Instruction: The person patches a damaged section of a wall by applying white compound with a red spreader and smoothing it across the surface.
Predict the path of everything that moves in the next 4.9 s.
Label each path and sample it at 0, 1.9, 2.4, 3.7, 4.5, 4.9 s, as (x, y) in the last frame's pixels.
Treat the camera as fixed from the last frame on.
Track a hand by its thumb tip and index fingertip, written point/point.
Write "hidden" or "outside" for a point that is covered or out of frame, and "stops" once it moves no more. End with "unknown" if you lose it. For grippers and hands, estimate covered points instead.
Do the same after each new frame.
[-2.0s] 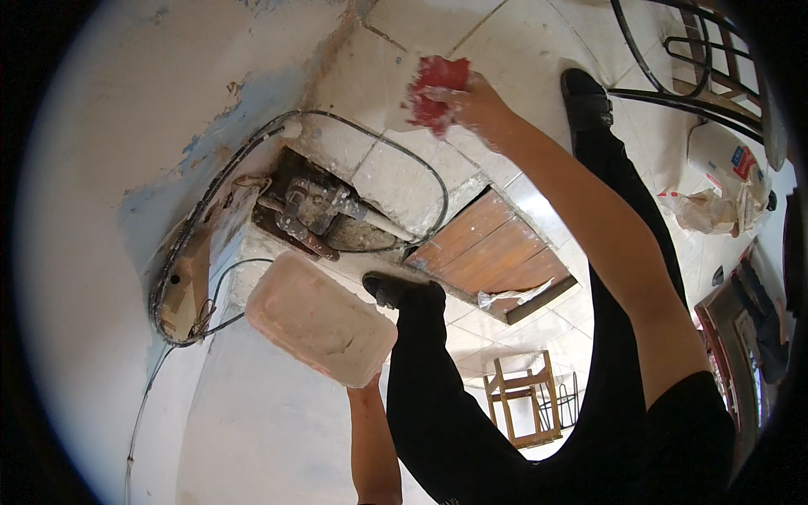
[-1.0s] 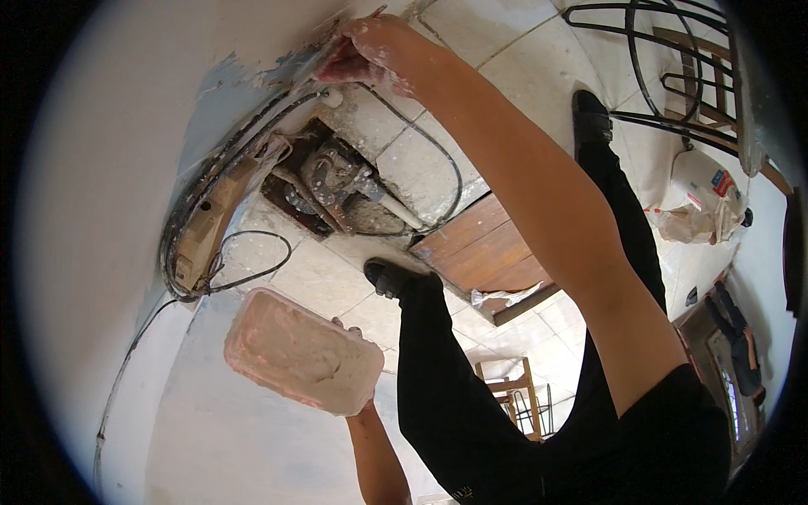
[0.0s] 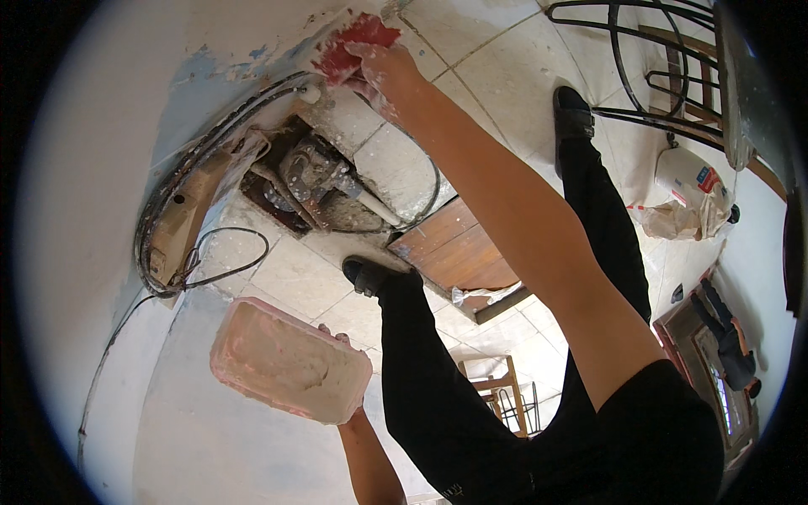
red plastic spreader: (343, 48) (317, 34) (387, 50) (335, 40) (323, 42) (391, 20)
pink tub of compound: (290, 361) (293, 374) (307, 377) (301, 381) stops
left hand: (295, 378)/(302, 334) (296, 391)/(303, 346) (308, 398)/(316, 350) stops
right hand: (355, 54)/(345, 48) (334, 43)/(323, 28) (404, 46)/(388, 37) (337, 45)/(330, 47) (332, 54)/(318, 40) (422, 27)/(400, 9)

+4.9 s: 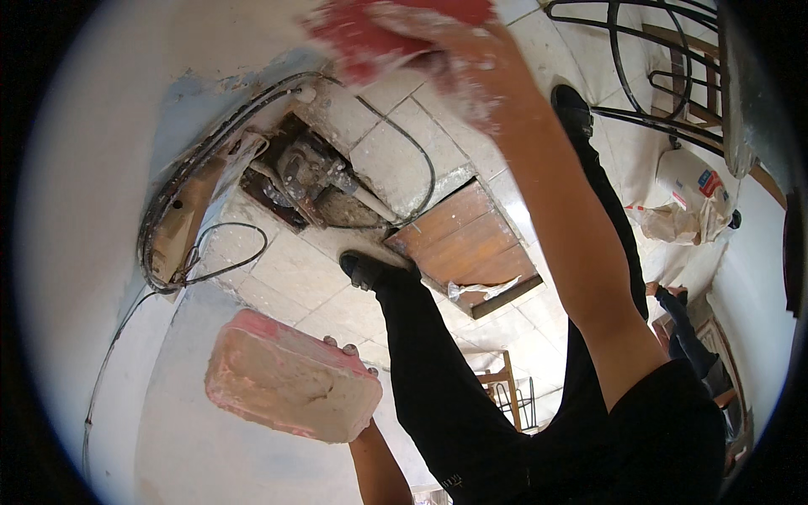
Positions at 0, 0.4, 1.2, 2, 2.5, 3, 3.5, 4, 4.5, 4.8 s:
red plastic spreader: (369, 30) (434, 16) (404, 23) (242, 119) outside (402, 16) (320, 7) outside (328, 13) outside
pink tub of compound: (293, 376) (292, 373) (297, 372) (303, 381) (299, 393) (297, 394) (295, 395) (292, 396) hidden hidden
left hand: (296, 388)/(304, 340) (296, 386)/(306, 337) (300, 378)/(313, 328) (308, 397)/(317, 344) (313, 411)/(316, 351) unknown
right hand: (399, 36)/(379, 18) (419, 26)/(422, 21) (395, 42)/(401, 45) (304, 114)/(275, 83) (335, 3)/outside (384, 51)/(393, 20) (333, 57)/outside (373, 42)/outside (342, 51)/(350, 1) outside

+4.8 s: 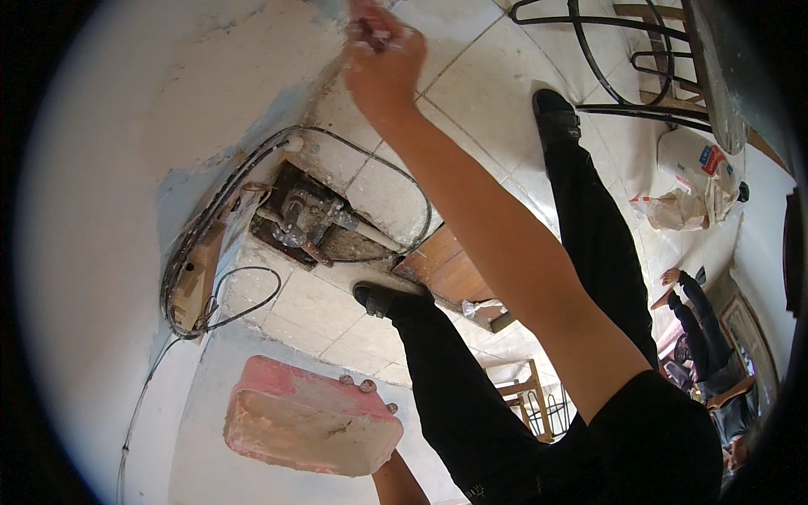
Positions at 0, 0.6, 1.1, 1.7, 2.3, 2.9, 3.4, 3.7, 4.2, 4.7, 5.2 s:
red plastic spreader: (365, 18) (262, 172) (240, 141) (289, 103) (232, 151) (277, 82) (262, 166) (245, 60) (331, 52) (207, 157) (430, 285)
pink tub of compound: hidden hidden hidden (300, 436) hidden hidden hidden hidden hidden (300, 457) (318, 413)
right hand: (348, 52)/(362, 5) (297, 184)/(270, 151) (262, 172)/(247, 122) (279, 123)/(279, 112) (220, 189)/(219, 177) (267, 95)/(265, 83) (260, 184)/(247, 134) (253, 119)/(267, 47) (318, 97)/(311, 54) (231, 182)/(210, 121) (432, 307)/(436, 242)

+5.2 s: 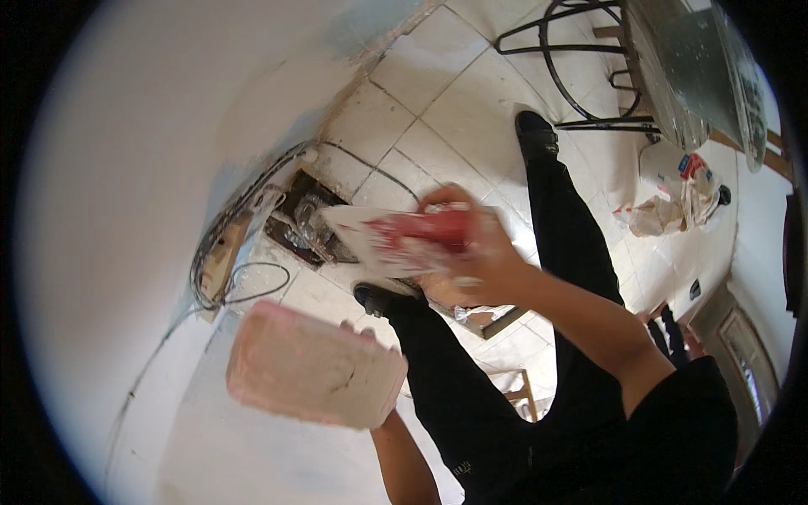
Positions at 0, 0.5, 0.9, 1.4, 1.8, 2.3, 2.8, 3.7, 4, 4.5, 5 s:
red plastic spreader: (404, 240) (344, 343) (363, 331) (398, 318) (388, 179) (321, 122) (289, 158) (269, 169) (320, 86) (261, 161) (339, 79)
pink tub of compound: (316, 365) (343, 287) (370, 269) (391, 279) (338, 315) (329, 339) (320, 351) (321, 344) (317, 347) (307, 350) (302, 359)
left hand: (313, 382)/(322, 331) (334, 334)/(343, 291) (336, 327)/(348, 286) (340, 326)/(355, 286) (326, 333)/(342, 293) (320, 361)/(335, 322) (311, 373)/(328, 333) (317, 356)/(330, 320) (313, 363)/(327, 322) (304, 367)/(317, 322) (299, 374)/(313, 332)
right hand: (405, 254)/(409, 213) (410, 369)/(389, 336) (394, 354)/(382, 327) (401, 324)/(392, 291) (389, 171)/(390, 168) (309, 144)/(315, 100) (299, 180)/(298, 143) (289, 195)/(274, 158) (327, 133)/(323, 93) (277, 184)/(269, 147) (322, 104)/(336, 68)

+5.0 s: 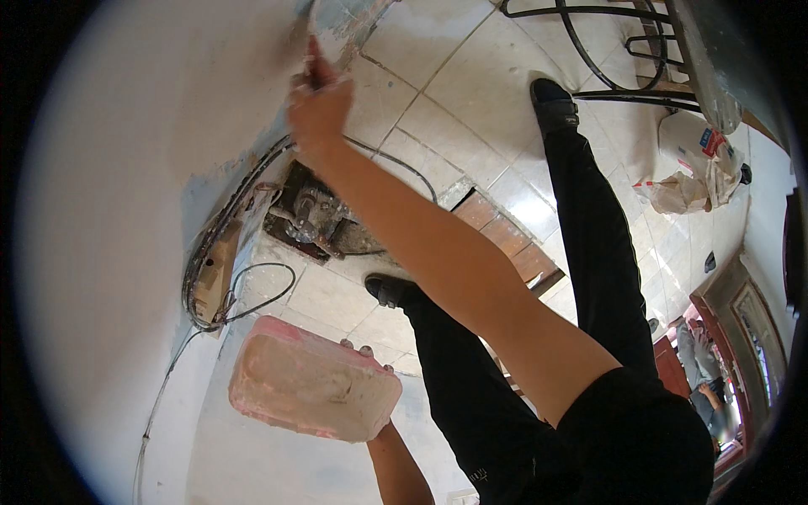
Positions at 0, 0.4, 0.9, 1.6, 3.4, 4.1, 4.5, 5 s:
red plastic spreader: (314, 57) (257, 114) (324, 51) (326, 67) (197, 265) (288, 98) (249, 133) (336, 73)
pink tub of compound: (314, 380) (301, 392) (306, 382) (310, 385) (329, 430) (323, 426) (329, 432) (319, 437)
left hand: (312, 396)/(323, 349) (303, 407)/(315, 356) (304, 393)/(316, 345) (310, 399)/(320, 352) (327, 440)/(333, 398) (328, 437)/(328, 404) (329, 448)/(329, 405) (323, 450)/(324, 400)
right hand: (297, 89)/(310, 45) (279, 145)/(280, 98) (318, 78)/(312, 50) (307, 102)/(311, 88) (217, 252)/(207, 228) (291, 107)/(292, 114) (245, 154)/(247, 160) (327, 95)/(336, 86)

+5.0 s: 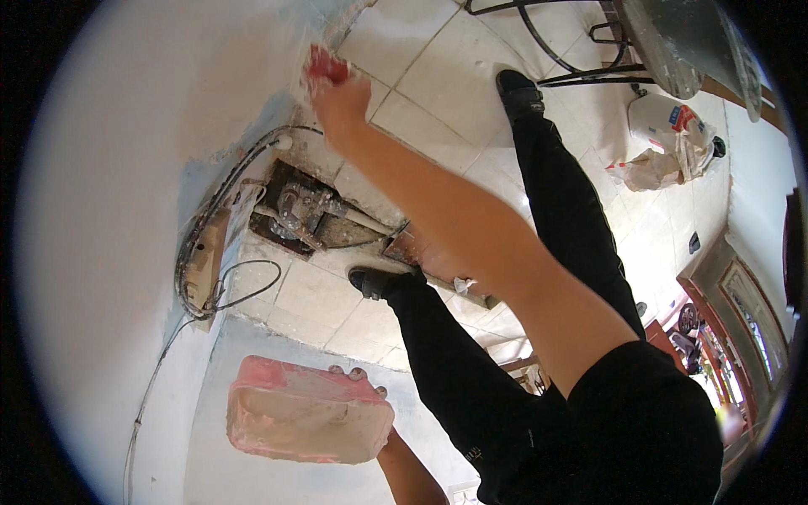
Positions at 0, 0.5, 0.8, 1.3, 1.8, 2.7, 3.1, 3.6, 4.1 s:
red plastic spreader: (322, 68) (277, 76) (225, 137) (323, 82) (286, 166) (291, 145) (208, 232) (205, 208) (408, 224)
pink tub of compound: (309, 410) (316, 414) (318, 420) (314, 411) (308, 408) (300, 404) (298, 419) (304, 423) (315, 366)
left hand: (314, 425)/(314, 372) (316, 433)/(315, 384) (320, 436)/(319, 386) (321, 439)/(317, 374) unknown
right hand: (314, 88)/(322, 80) (297, 74)/(281, 87) (224, 151)/(208, 146) (311, 102)/(313, 84) (286, 172)/(283, 158) (280, 178)/(279, 143) (228, 251)/(211, 207) (214, 223)/(205, 200) (399, 254)/(396, 205)

